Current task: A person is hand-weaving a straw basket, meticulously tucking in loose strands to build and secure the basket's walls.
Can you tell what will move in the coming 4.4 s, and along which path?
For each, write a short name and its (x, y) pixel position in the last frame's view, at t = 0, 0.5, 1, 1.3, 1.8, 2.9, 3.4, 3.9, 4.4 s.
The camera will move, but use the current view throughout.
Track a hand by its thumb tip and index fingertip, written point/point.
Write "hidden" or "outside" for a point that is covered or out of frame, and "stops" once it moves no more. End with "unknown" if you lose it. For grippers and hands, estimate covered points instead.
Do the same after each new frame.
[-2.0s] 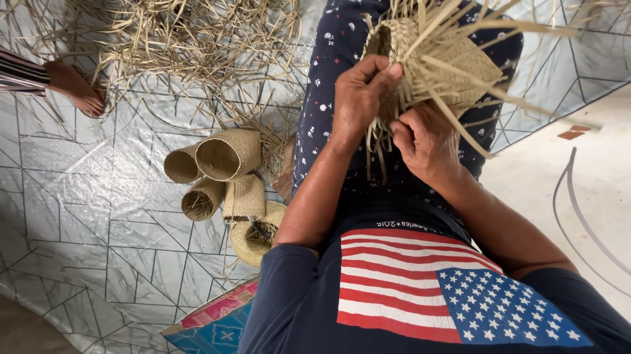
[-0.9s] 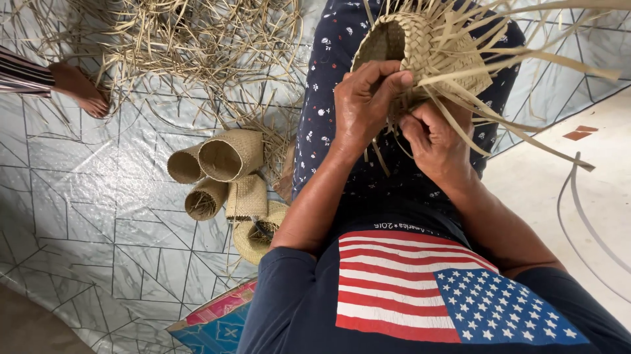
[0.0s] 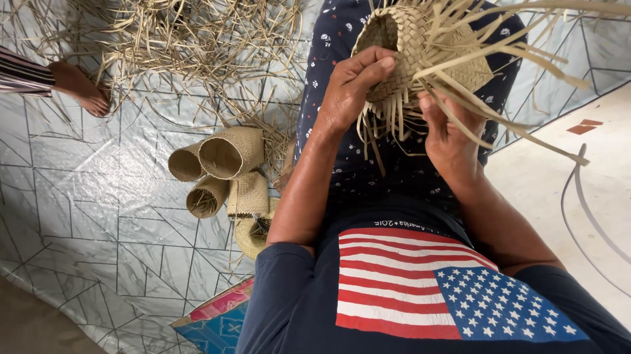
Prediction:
left hand: (389, 64)/(400, 68) (404, 82)/(407, 66) (376, 55)/(395, 63) (404, 70)/(405, 62) (409, 65)/(404, 64) (404, 97)/(408, 45) (390, 79)/(406, 54) (410, 74)/(405, 64) (400, 70)/(399, 65)
right hand: (424, 100)/(422, 92) (403, 98)/(411, 99) (410, 98)/(421, 95) (402, 101)/(415, 107) (391, 111)/(404, 125) (423, 102)/(418, 94) (407, 100)/(421, 100) (413, 101)/(415, 89) (402, 111)/(400, 109)

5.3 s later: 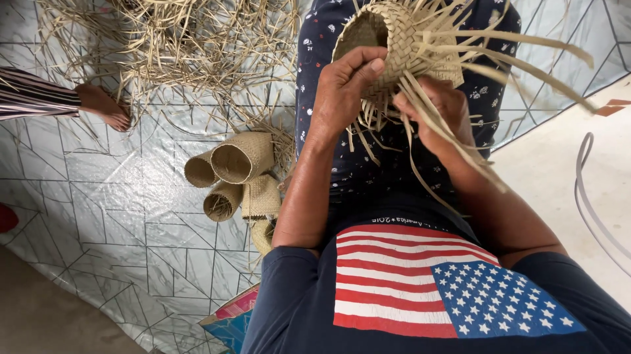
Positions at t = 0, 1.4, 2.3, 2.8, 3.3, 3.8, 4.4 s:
partly woven straw basket: (399, 51) (399, 58) (404, 50) (410, 48) (400, 46) (413, 44) (398, 44)
left hand: (378, 66)/(387, 56) (400, 71)/(393, 73) (405, 64)/(400, 70) (402, 78)/(398, 74) (390, 66)/(399, 66) (407, 73)/(404, 71) (388, 60)/(383, 58)
right hand: (398, 100)/(401, 104) (398, 115)/(399, 117) (390, 117)/(396, 122) (416, 106)/(407, 84) (412, 86)/(401, 84) (405, 109)/(399, 113) (380, 117)/(379, 112)

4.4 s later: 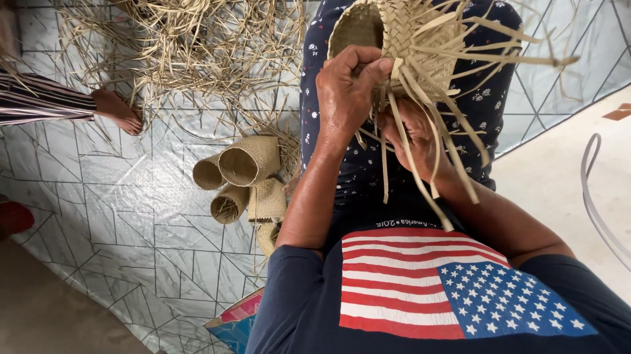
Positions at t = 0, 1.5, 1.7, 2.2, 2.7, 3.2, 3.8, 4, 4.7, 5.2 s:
partly woven straw basket: (396, 45) (398, 44) (398, 44) (403, 39) (402, 38) (399, 40) (401, 43) (399, 44) (398, 32) (396, 29)
left hand: (386, 62)/(382, 60) (396, 56)/(389, 59) (395, 56)/(388, 59) (397, 54)/(395, 56) (404, 58)/(387, 64) (400, 73)/(387, 62) (393, 57)/(386, 58) (389, 56)/(384, 58) (374, 69)/(390, 31) (368, 21)/(385, 7)
right hand: (381, 119)/(380, 113) (391, 112)/(394, 118) (388, 116)/(393, 123) (392, 98)/(396, 105) (401, 96)/(401, 80) (414, 82)/(415, 90) (390, 112)/(386, 86) (384, 116)/(385, 109) (385, 99)/(388, 111) (391, 92)/(395, 104)

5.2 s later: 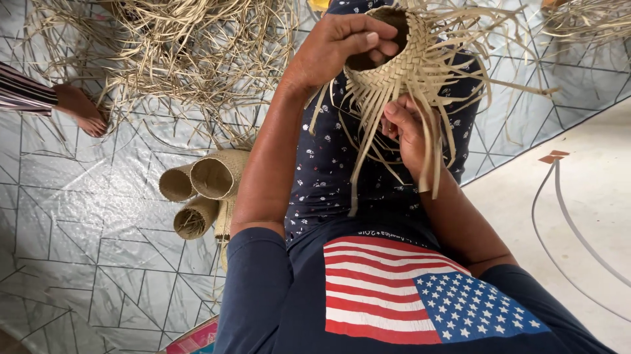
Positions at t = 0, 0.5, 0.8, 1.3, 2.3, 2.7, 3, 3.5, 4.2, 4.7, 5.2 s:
partly woven straw basket: (399, 53) (397, 50) (396, 56) (392, 59) (395, 56) (394, 56) (399, 59) (397, 58) (400, 60) (397, 68) (396, 66)
left hand: (376, 42)/(392, 33) (384, 67)/(386, 56) (395, 60)/(394, 47) (393, 79)/(384, 79) (377, 92)/(379, 70) (392, 83)/(385, 64) (397, 79)/(391, 73) (389, 70)/(384, 73) (395, 77)/(389, 72) (391, 76)/(385, 77) (378, 71)/(386, 68)
right hand: (388, 109)/(390, 120) (388, 102)/(389, 112) (378, 109)/(378, 121) (365, 121)/(372, 131) (400, 104)/(392, 106) (386, 114)/(382, 110) (387, 120)/(384, 109) (374, 122)/(374, 122) (382, 118)/(387, 120) (374, 129)/(379, 132) (382, 117)/(380, 119)

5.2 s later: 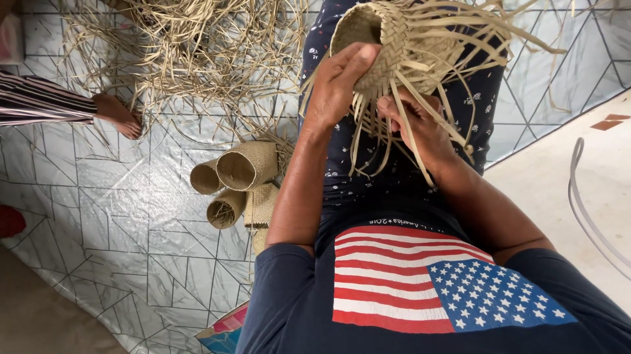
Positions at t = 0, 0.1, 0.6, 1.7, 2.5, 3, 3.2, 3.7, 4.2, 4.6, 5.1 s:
partly woven straw basket: (394, 49) (395, 50) (398, 46) (398, 59) (405, 61) (406, 62) (406, 61) (406, 64) (404, 62) stops
left hand: (373, 58)/(383, 53) (385, 62)/(384, 57) (383, 59)/(372, 73) (391, 68)/(385, 70) (399, 71)/(390, 68) (396, 55)/(391, 62) (393, 43)/(392, 60) (394, 53)/(386, 67) (398, 86)/(393, 71) stops
right hand: (384, 105)/(383, 108) (391, 117)/(393, 102) (401, 99)/(398, 114) (374, 126)/(378, 124) (402, 100)/(393, 121) (378, 118)/(382, 140) (375, 114)/(379, 136) (393, 127)/(387, 143) (415, 106)/(405, 102) (407, 111)/(400, 105) (396, 113)/(392, 110)

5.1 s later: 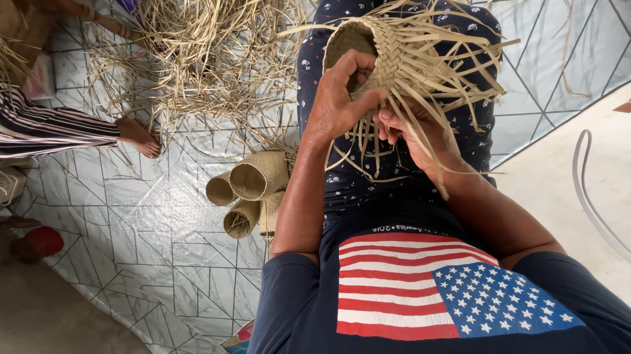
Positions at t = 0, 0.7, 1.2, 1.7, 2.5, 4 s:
left hand: (383, 91)/(378, 74) (377, 66)/(371, 68) (386, 90)/(380, 71) (376, 74)/(375, 71) (389, 79)/(381, 70) (389, 83)/(384, 66)
right hand: (386, 115)/(383, 113) (387, 124)/(385, 122) (406, 101)/(401, 103) (402, 113)/(393, 103) (390, 112)/(386, 110) (463, 113)/(469, 104)

